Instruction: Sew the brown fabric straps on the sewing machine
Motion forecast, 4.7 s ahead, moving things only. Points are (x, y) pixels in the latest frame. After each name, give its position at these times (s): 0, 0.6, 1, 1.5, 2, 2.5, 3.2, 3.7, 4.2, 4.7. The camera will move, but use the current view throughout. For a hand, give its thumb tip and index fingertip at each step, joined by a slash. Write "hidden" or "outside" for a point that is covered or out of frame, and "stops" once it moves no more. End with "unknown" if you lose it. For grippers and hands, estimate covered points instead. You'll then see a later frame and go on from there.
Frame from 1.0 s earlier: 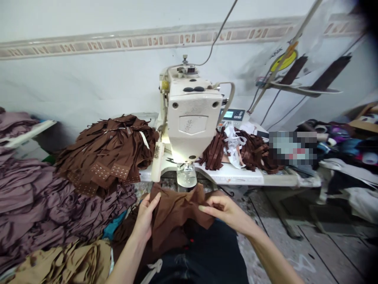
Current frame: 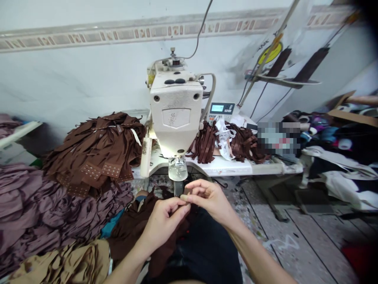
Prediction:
brown fabric garment with straps: (177, 225) (172, 238) (173, 237) (175, 236) (174, 232) (175, 222) (185, 196) (186, 197) (180, 197) (180, 199)
left hand: (189, 206)/(189, 211) (186, 215)/(190, 219) (188, 220)/(189, 219) (187, 219)/(188, 226) (188, 221)/(190, 224) (183, 199)/(187, 205) (188, 190)/(185, 177) (188, 184)/(183, 171) (152, 195)/(156, 193) (159, 213)/(159, 213)
right hand: (184, 196)/(186, 191) (186, 210)/(183, 212) (186, 209)/(190, 220) (183, 211)/(186, 219) (184, 209)/(189, 219) (184, 189)/(188, 197) (182, 166)/(186, 168) (189, 178)/(182, 185) (197, 181)/(206, 190) (196, 192)/(208, 202)

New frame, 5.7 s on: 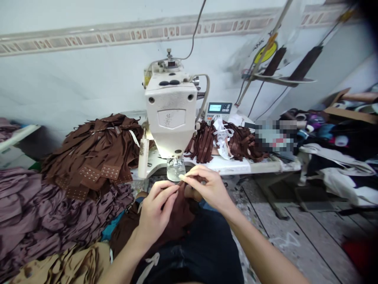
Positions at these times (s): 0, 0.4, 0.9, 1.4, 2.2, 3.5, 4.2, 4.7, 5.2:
brown fabric garment with straps: (178, 213) (181, 210) (183, 207) (187, 204) (201, 194) (194, 229) (180, 233) (167, 218) (165, 211)
left hand: (173, 196)/(179, 190) (179, 194)/(185, 181) (181, 188)/(186, 172) (184, 187)/(183, 169) (179, 189)/(183, 174) (198, 231)/(195, 209) (177, 208)/(181, 216) (164, 188)/(165, 193) (165, 181)/(164, 186)
right hand: (182, 178)/(184, 183) (181, 166)/(186, 166) (206, 172)/(200, 177) (190, 187)/(181, 187) unknown

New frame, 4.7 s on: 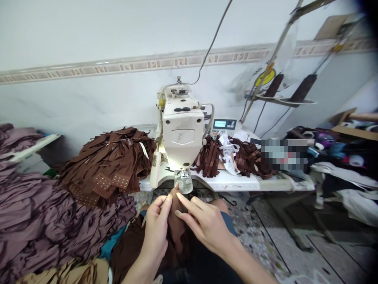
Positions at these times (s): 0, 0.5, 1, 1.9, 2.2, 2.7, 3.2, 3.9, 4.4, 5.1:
brown fabric garment with straps: (176, 229) (174, 221) (179, 224) (186, 214) (189, 212) (190, 208) (190, 212) (188, 208) (187, 214) (185, 211)
left hand: (174, 198)/(173, 204) (175, 191)/(173, 196) (183, 191)/(178, 199) (181, 197)/(189, 186) (182, 195)/(189, 183) (184, 194)/(189, 181) (183, 195)/(188, 183) (160, 193)/(163, 186) (157, 186)/(161, 179) (181, 218)/(177, 209)
right hand: (183, 215)/(177, 197) (186, 212)/(179, 197) (196, 202)/(185, 195) (195, 189)/(188, 195) (198, 186)/(190, 188) (198, 181)/(190, 184) (197, 183)/(189, 184) (203, 212)/(202, 217) (204, 223)/(207, 234) (182, 229)/(183, 233)

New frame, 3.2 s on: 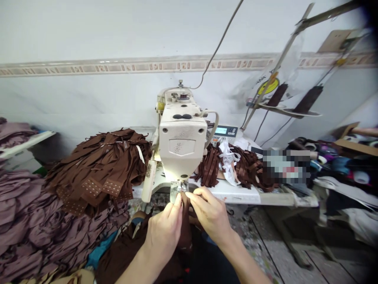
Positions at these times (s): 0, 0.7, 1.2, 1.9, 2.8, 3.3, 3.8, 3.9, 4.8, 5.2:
brown fabric garment with straps: (185, 229) (183, 221) (182, 227) (179, 226) (159, 245) (170, 242) (171, 238) (171, 238) (169, 242) (167, 243)
small metal thread snips: hidden hidden hidden (178, 241) (192, 196) (190, 195) (185, 195) (184, 195) (182, 198) (181, 199)
left hand: (179, 209)/(184, 194) (154, 203)/(157, 195) (151, 194)/(156, 186) (174, 235)/(171, 223) (178, 199)/(167, 206) (181, 204)/(177, 211) (178, 207)/(177, 214) (178, 207)/(177, 214) (178, 210)/(176, 219) (176, 211)/(173, 222)
right hand: (194, 196)/(185, 196) (199, 227)/(198, 232) (199, 238)/(203, 251) (175, 249)/(176, 252) (196, 199)/(197, 209) (193, 196)/(193, 208) (189, 196)/(188, 206) (187, 196)/(187, 207) (186, 199)/(187, 208) (187, 200)/(188, 210)

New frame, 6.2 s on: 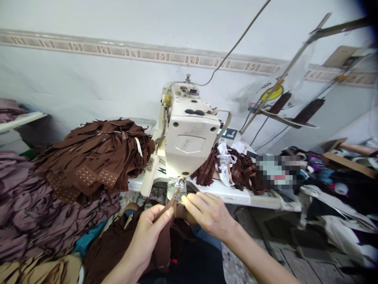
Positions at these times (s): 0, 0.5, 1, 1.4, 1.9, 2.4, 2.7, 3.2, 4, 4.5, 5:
brown fabric garment with straps: (163, 241) (164, 240) (163, 244) (163, 245) (162, 241) (161, 241) (160, 242) (158, 241) (155, 244) (157, 242) (159, 242)
small metal thread snips: (180, 200) (179, 198) (178, 198) (179, 198) (179, 199) (179, 193) (179, 193) (178, 192) (178, 196) (179, 203) (178, 202)
right hand: (189, 203)/(184, 202) (185, 197)/(184, 204) (183, 202)/(185, 210) (185, 201)/(187, 211) (185, 201)/(184, 204) (183, 194)/(185, 203) (182, 195)/(186, 205) (179, 193)/(184, 205) (181, 195)/(186, 208) (189, 206)/(184, 204) (185, 205)/(181, 205)

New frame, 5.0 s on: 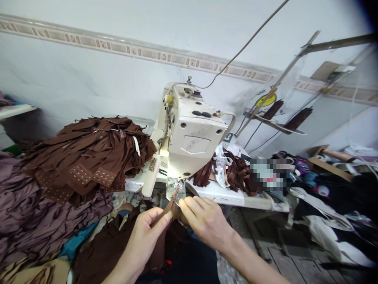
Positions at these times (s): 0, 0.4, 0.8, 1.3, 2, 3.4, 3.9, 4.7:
brown fabric garment with straps: (158, 243) (157, 243) (157, 245) (157, 245) (155, 243) (149, 243) (160, 254) (142, 263)
small metal thread snips: (178, 203) (179, 205) (178, 202) (178, 203) (181, 207) (182, 214) (164, 200) (144, 186)
left hand: (174, 214)/(168, 226) (170, 213)/(166, 225) (171, 214)/(166, 224) (172, 215)/(166, 223) (169, 212)/(164, 217) (164, 214)/(166, 216) (171, 238)/(166, 253) (146, 254)/(144, 267)
right hand: (185, 206)/(181, 206) (187, 207)/(181, 205) (186, 205)/(184, 210) (186, 205)/(186, 212) (190, 211)/(189, 214) (189, 217)/(185, 221) (164, 200)/(166, 212) (141, 182)/(143, 188)

